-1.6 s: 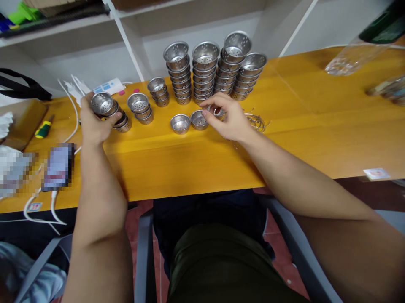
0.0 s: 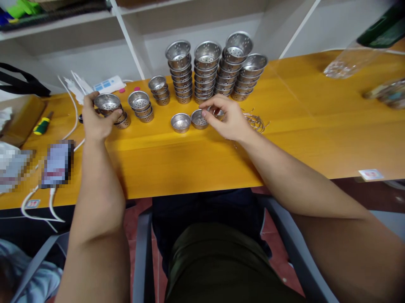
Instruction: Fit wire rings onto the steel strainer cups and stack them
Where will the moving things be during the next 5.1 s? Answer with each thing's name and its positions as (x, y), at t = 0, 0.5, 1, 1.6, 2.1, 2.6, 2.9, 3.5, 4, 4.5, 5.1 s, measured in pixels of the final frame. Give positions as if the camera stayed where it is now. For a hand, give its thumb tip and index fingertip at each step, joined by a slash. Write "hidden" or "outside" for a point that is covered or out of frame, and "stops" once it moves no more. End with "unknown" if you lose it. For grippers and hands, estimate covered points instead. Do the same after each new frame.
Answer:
perforated steel strainer cup: (181, 123) (181, 123) (181, 123) (176, 115) (179, 115) (176, 115) (174, 118) (186, 124) (188, 125) (183, 124) (184, 127)
thin wire ring: hidden hidden hidden hidden (220, 129) (218, 118) (209, 112) (199, 120) (197, 120) (192, 125) (191, 128)
left hand: (119, 116)/(98, 94) (120, 116)/(97, 95) (103, 106)/(73, 80) (184, 128)/(173, 103) (187, 130)/(174, 101) (186, 130)/(172, 103) (187, 132)/(171, 106) (198, 142)/(184, 113) (200, 143)/(185, 114) (195, 136)/(187, 120) (196, 142)/(187, 120)
right hand: (197, 114)/(197, 111) (198, 114)/(197, 111) (198, 112)/(198, 109) (226, 128)/(223, 130) (222, 135)/(224, 135) (215, 124)/(220, 122) (202, 117)/(205, 114) (187, 115)/(190, 116) (186, 114)/(191, 116) (189, 131)/(192, 127) (187, 136)/(194, 129)

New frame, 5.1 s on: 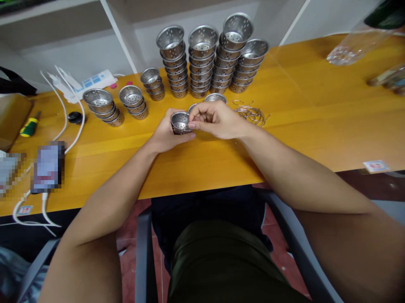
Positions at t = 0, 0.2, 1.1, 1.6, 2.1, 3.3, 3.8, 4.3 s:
perforated steel strainer cup: (181, 123) (181, 123) (177, 117) (125, 84) (131, 88) hidden (125, 88) (125, 88)
perforated steel strainer cup: (192, 109) (192, 109) (192, 109) (192, 109) (192, 109) (192, 109) (191, 115) (176, 115)
perforated steel strainer cup: (215, 99) (215, 99) (215, 99) (215, 99) (215, 99) hidden (207, 106) (200, 111)
thin wire ring: (188, 125) (188, 124) (179, 118) hidden hidden hidden hidden hidden
left hand: (194, 138)/(184, 115) (193, 138)/(183, 114) (192, 133)/(177, 103) (142, 93)/(118, 65) (143, 96)/(125, 77) unknown
right hand: (183, 134)/(191, 125) (184, 132)/(188, 123) (182, 133)/(178, 125) (185, 120)/(182, 103) (184, 120)/(183, 106) (189, 114)/(186, 105) (197, 122)/(196, 117) (215, 106)/(215, 101)

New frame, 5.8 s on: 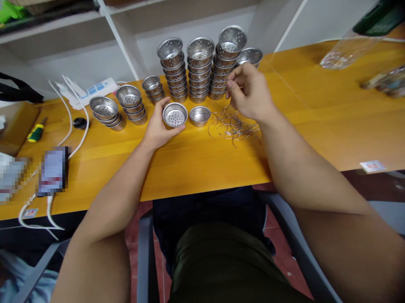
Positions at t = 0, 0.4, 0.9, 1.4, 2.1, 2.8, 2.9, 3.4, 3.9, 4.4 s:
perforated steel strainer cup: (175, 115) (173, 114) (170, 116) (184, 119) (189, 122) (183, 121) (183, 121) (178, 117) (180, 118) (167, 116)
thin wire ring: (228, 99) (214, 106) (206, 105) (198, 112) (195, 113) (190, 123) (189, 124) (187, 120) (181, 119) hidden
left hand: (186, 130)/(170, 100) (189, 127)/(172, 99) (188, 129)/(171, 103) (197, 134)/(185, 105) (204, 139)/(191, 109) (196, 137)/(186, 112) (196, 137)/(186, 111) (192, 128)/(179, 106) (192, 132)/(180, 107) (175, 124)/(161, 108)
right hand: (218, 84)/(224, 86) (200, 97)/(203, 92) (196, 101)/(204, 103) (184, 112)/(196, 112) (184, 115)/(188, 113) (187, 134)/(192, 125) (187, 135)/(191, 126) (186, 129)/(186, 113) (181, 140)/(174, 125) (188, 121)/(189, 111)

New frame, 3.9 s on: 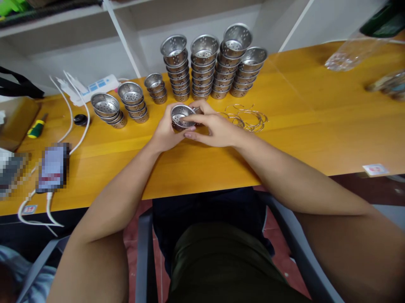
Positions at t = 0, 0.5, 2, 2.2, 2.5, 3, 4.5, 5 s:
perforated steel strainer cup: (182, 117) (168, 115) (163, 110) stops
short stack of steel strainer cups: (156, 88) (156, 88) hidden (179, 109) (195, 129) (196, 129) (196, 134) (196, 134)
perforated steel strainer cup: hidden hidden hidden hidden (189, 127) (191, 126) (177, 113) (180, 112)
thin wire ring: hidden hidden hidden hidden hidden hidden (228, 103) (211, 103)
left hand: (194, 132)/(182, 105) (176, 123)/(162, 106) unknown
right hand: (182, 139)/(176, 124) (190, 120)/(191, 110) (207, 92)/(206, 92) (205, 93)/(205, 95) (203, 98)/(206, 102) (211, 92)/(213, 97) (227, 97)/(223, 98) (196, 101)/(204, 101)

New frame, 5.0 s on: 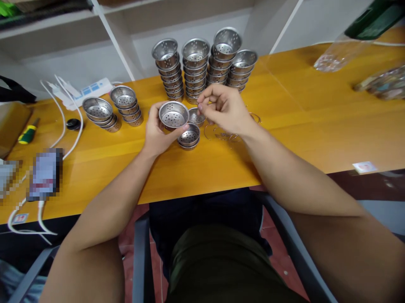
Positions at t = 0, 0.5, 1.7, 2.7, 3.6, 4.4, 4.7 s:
perforated steel strainer cup: (173, 115) (179, 118) (179, 119) (168, 110) (159, 107) stops
thin wire ring: (204, 106) (194, 111) (186, 122) hidden hidden hidden hidden
left hand: (189, 132)/(169, 104) (193, 135)/(177, 105) (194, 137)/(180, 108) (181, 122)/(162, 99) (169, 114)/(154, 101) (196, 147)/(189, 125) (192, 141)/(187, 121)
right hand: (188, 105)/(197, 104) (181, 112)/(188, 111) (183, 131)/(191, 122) (183, 125)/(176, 107) (189, 111)/(188, 97) (209, 129)/(203, 130) (211, 129)/(209, 134)

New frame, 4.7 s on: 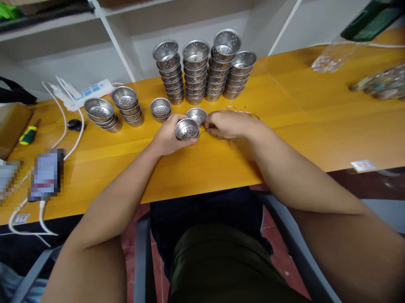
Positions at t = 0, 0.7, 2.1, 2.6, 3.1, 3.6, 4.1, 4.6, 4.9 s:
perforated steel strainer cup: (187, 130) (182, 122) stops
thin wire ring: (208, 130) (209, 127) (194, 111) (193, 110) (193, 109) (192, 109) (189, 120) stops
left hand: (193, 141)/(188, 121) (195, 134)/(181, 105) (191, 134)/(180, 111) (190, 137)/(175, 106) (192, 136)/(180, 107) (195, 139)/(182, 107) stops
right hand: (211, 129)/(210, 134) (217, 129)/(214, 127) (187, 113)/(189, 113) (188, 112)/(189, 114) (186, 112)/(187, 111) (186, 113)/(188, 111) (183, 127)/(189, 123) (183, 128)/(193, 120) (180, 125)/(192, 120)

